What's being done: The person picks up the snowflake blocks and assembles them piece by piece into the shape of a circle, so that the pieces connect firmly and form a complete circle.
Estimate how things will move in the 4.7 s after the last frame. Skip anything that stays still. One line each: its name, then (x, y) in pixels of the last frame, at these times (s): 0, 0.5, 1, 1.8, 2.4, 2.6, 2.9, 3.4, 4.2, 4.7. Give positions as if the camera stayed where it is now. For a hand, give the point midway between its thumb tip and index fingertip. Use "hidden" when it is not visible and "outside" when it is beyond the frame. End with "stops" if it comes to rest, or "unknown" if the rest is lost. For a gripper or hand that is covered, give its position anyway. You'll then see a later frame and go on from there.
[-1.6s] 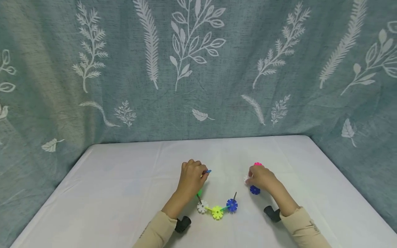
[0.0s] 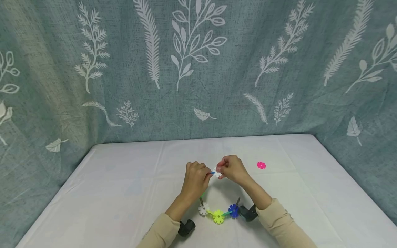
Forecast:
multicolored snowflake block chain: (204, 209) (206, 211) (206, 212) (210, 216) (211, 215) (213, 215) (217, 217) (222, 219) stops
pink snowflake block: (261, 165) (261, 165) (261, 165) (258, 164) (221, 172) (219, 172) (218, 173) (217, 174) (212, 173) (211, 173)
dark blue snowflake block: (257, 190) (257, 190) (257, 190) (257, 190) hidden hidden hidden hidden (254, 184) (220, 171)

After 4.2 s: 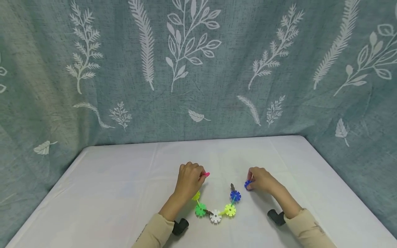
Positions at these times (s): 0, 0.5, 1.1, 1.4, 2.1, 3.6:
multicolored snowflake block chain: (215, 216) (216, 217) (214, 218) (222, 219) (230, 205) (229, 203)
pink snowflake block: (207, 174) (206, 175) (205, 175) (206, 176) (200, 181) (203, 179)
dark blue snowflake block: (248, 185) (215, 172) (212, 173) (212, 172) (203, 178) (207, 176)
left hand: (198, 174) (198, 173) (198, 174) (197, 175) (190, 181) (199, 176)
right hand: (237, 181) (207, 167) (203, 169) (205, 165) (216, 176) (207, 175)

